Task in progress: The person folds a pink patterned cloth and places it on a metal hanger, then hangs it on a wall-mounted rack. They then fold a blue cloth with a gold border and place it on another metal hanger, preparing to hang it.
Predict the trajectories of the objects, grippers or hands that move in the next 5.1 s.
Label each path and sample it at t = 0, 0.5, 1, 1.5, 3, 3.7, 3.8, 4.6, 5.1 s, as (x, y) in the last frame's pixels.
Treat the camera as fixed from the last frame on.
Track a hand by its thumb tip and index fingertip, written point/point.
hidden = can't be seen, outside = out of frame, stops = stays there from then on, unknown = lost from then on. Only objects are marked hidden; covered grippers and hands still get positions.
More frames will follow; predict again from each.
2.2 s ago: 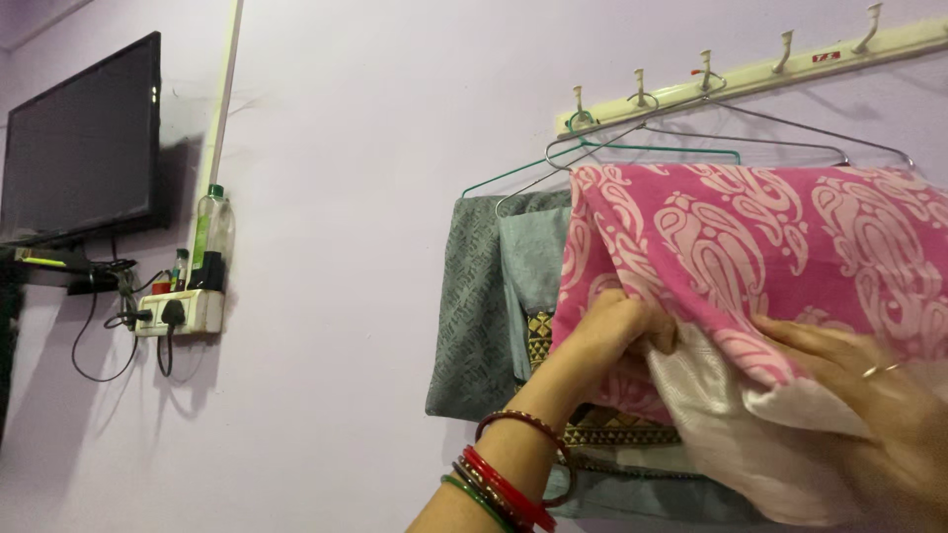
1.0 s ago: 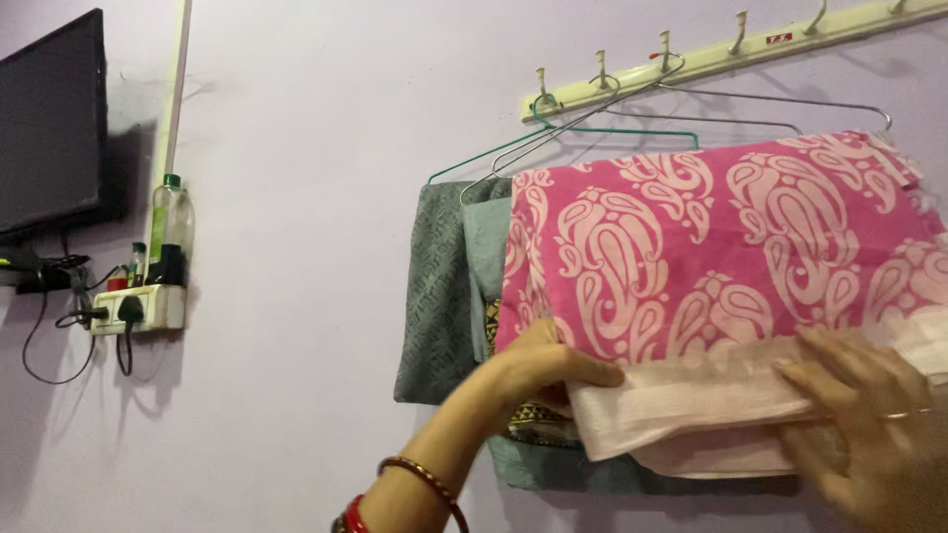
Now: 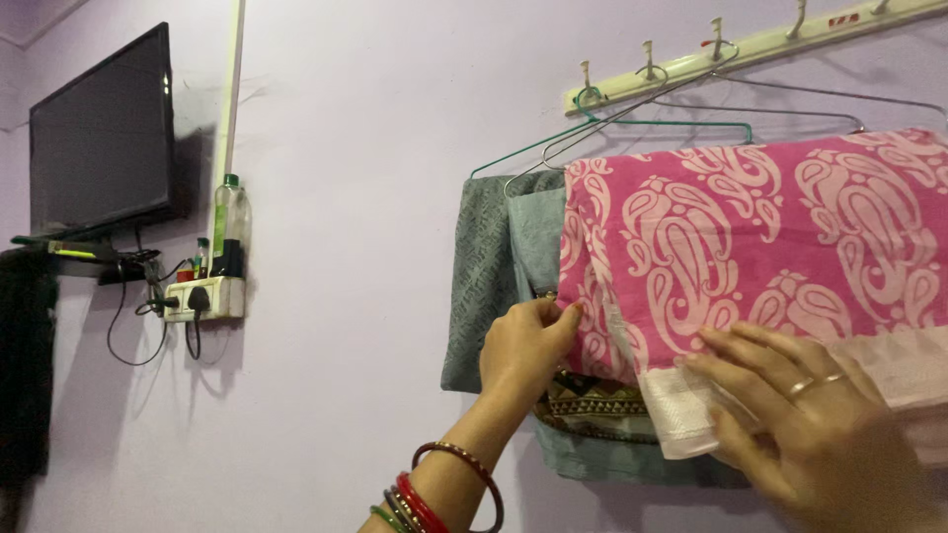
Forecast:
pink paisley cloth with white border: (763, 289) (729, 286) (712, 274) (728, 286) (700, 283) (719, 286) (720, 284) (738, 349) (738, 349)
left hand: (578, 305)/(564, 326) (589, 314)/(560, 303) (584, 344)/(576, 346) (629, 405)/(619, 402) (671, 415)/(677, 323) (692, 408)/(688, 335) (687, 409)/(693, 346) (673, 501)/(688, 427) outside/(784, 487)
right hand: (722, 413)/(707, 356) (647, 432)/(656, 338) (663, 370)/(655, 304) (656, 385)/(634, 313) (759, 365)/(765, 324) (753, 404)/(755, 362) (738, 412)/(740, 368) (691, 501)/(700, 450) outside/(797, 506)

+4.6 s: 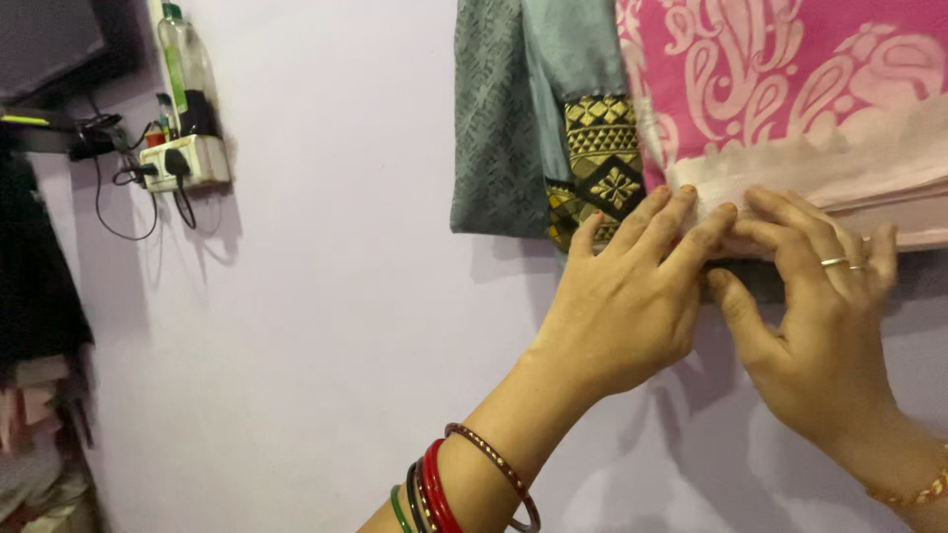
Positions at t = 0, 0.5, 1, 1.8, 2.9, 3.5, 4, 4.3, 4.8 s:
left hand: (694, 282)/(723, 204) (846, 330)/(833, 264) outside/(923, 366) outside unknown
right hand: (714, 280)/(734, 228) (865, 321)/(844, 282) outside outside unknown

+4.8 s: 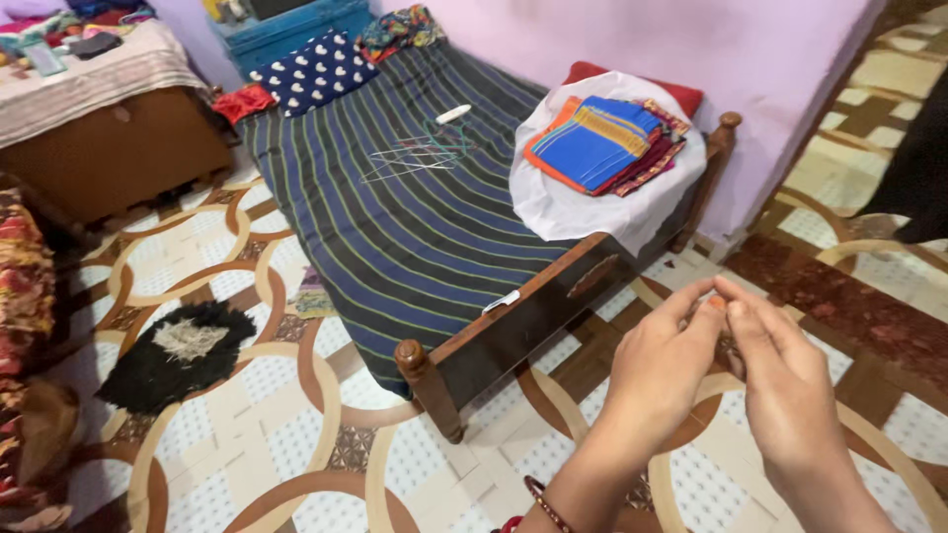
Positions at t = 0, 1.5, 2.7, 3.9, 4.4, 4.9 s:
blue cloth with gold border: (595, 141) (595, 141) (595, 141) (595, 141) (595, 141) (548, 117)
left hand: (710, 307)/(708, 290) (603, 71)/(592, 84) (544, 42)/(538, 57) (555, 141)/(544, 155) (550, 173)/(537, 185) (542, 170)/(536, 184)
right hand: (744, 313)/(712, 291) (621, 77)/(605, 83) (558, 32)/(547, 40) (548, 141)/(539, 143) (552, 179)/(533, 172) (550, 170)/(536, 167)

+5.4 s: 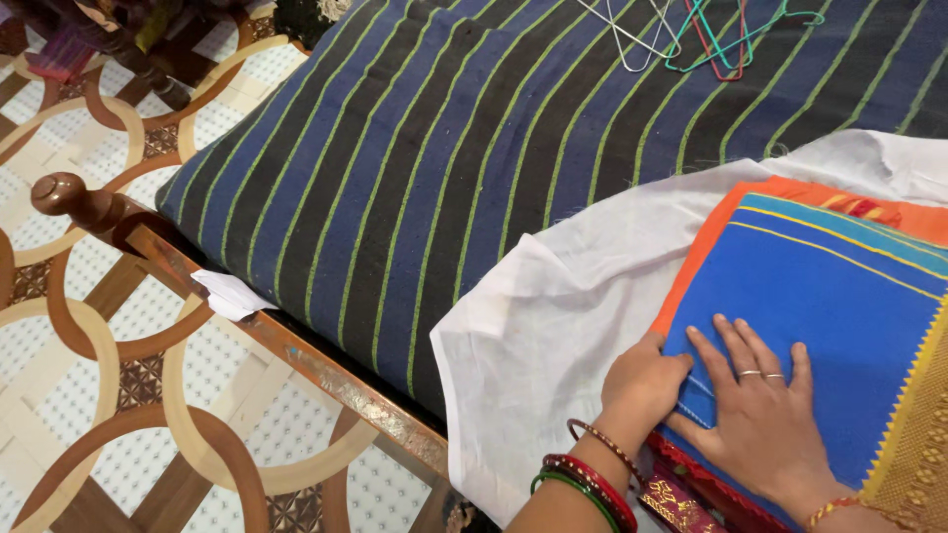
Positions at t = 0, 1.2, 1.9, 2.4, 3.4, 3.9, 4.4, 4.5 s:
blue cloth with gold border: (822, 355) (536, 200) (489, 205) (489, 205) (489, 205) (489, 205) (512, 206) (512, 206)
left hand: (688, 360)/(668, 352) (457, 142)/(449, 132) (460, 290)/(435, 241) (457, 296)/(433, 246) (485, 325)/(424, 241) (489, 327)/(429, 240) (494, 290)/(483, 255) (491, 276)/(483, 256)
right hand: (669, 414)/(697, 332) (499, 272)/(528, 208) (465, 267)/(475, 221) (471, 275)/(482, 226) (506, 289)/(471, 237) (518, 271)/(501, 238) (591, 201)/(603, 206) (586, 202)/(591, 210)

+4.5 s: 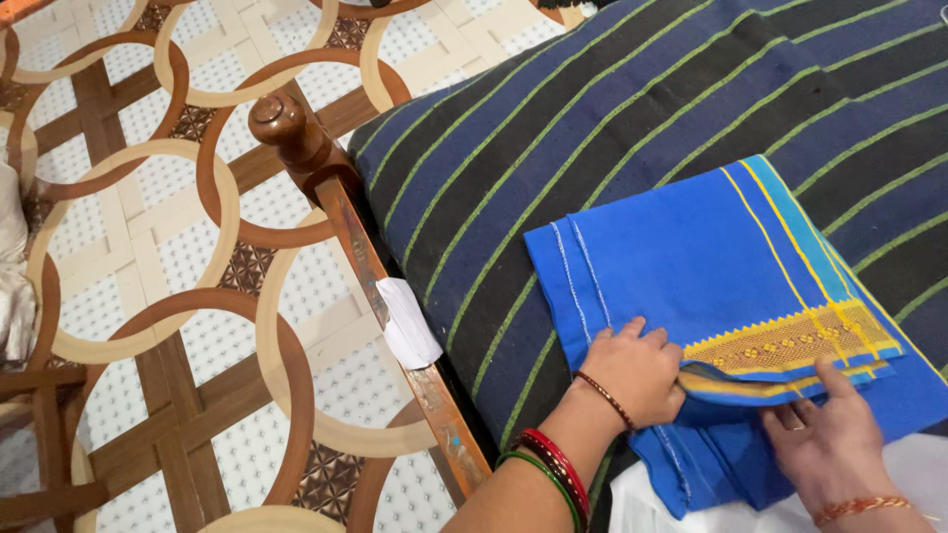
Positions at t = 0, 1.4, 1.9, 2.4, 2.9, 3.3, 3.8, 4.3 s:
blue cloth with gold border: (721, 314) (682, 235) (719, 271) (723, 285) (715, 296) (744, 296) (740, 297) (828, 264)
left hand: (669, 390)/(667, 358) (543, 180)/(548, 172) (711, 360)/(726, 339) (722, 332)/(702, 332) (679, 354)/(676, 336) (662, 262)/(673, 248) (709, 316)/(688, 306) (769, 251)/(759, 236)
right hand: (819, 361)/(809, 365) (709, 284)/(714, 273) (830, 252)/(777, 253) (878, 293)/(824, 282) (799, 309)/(774, 310) (871, 356)/(855, 359) (808, 376)/(815, 382) (914, 281)/(947, 263)

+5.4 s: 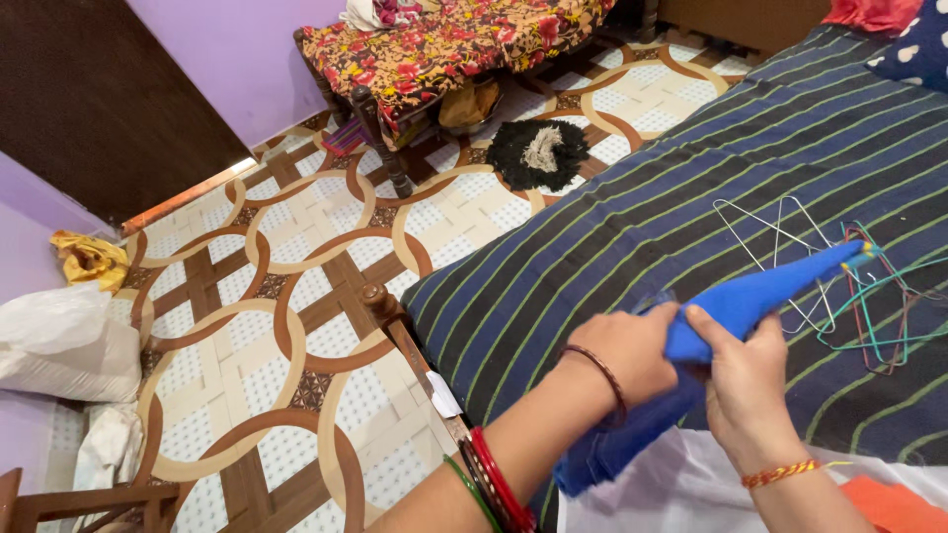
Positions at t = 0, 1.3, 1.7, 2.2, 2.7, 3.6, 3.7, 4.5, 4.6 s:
blue cloth with gold border: (696, 348) (693, 254) (739, 316) (678, 364) (670, 381) (614, 342) stops
left hand: (667, 356)/(670, 305) (674, 169)/(682, 165) (696, 284)/(689, 281) (595, 330)/(593, 317) (537, 318)/(535, 309) (538, 313)/(514, 288) (552, 338)/(532, 310) (615, 430)/(600, 388) (646, 449)/(625, 403)
right hand: (697, 307)/(720, 289) (841, 137)/(860, 138) (804, 217)/(836, 219) (715, 277)/(733, 271) (635, 278)/(631, 269) (590, 331)/(596, 295) (597, 360)/(602, 318) (621, 404)/(618, 363) (640, 403)/(638, 362)

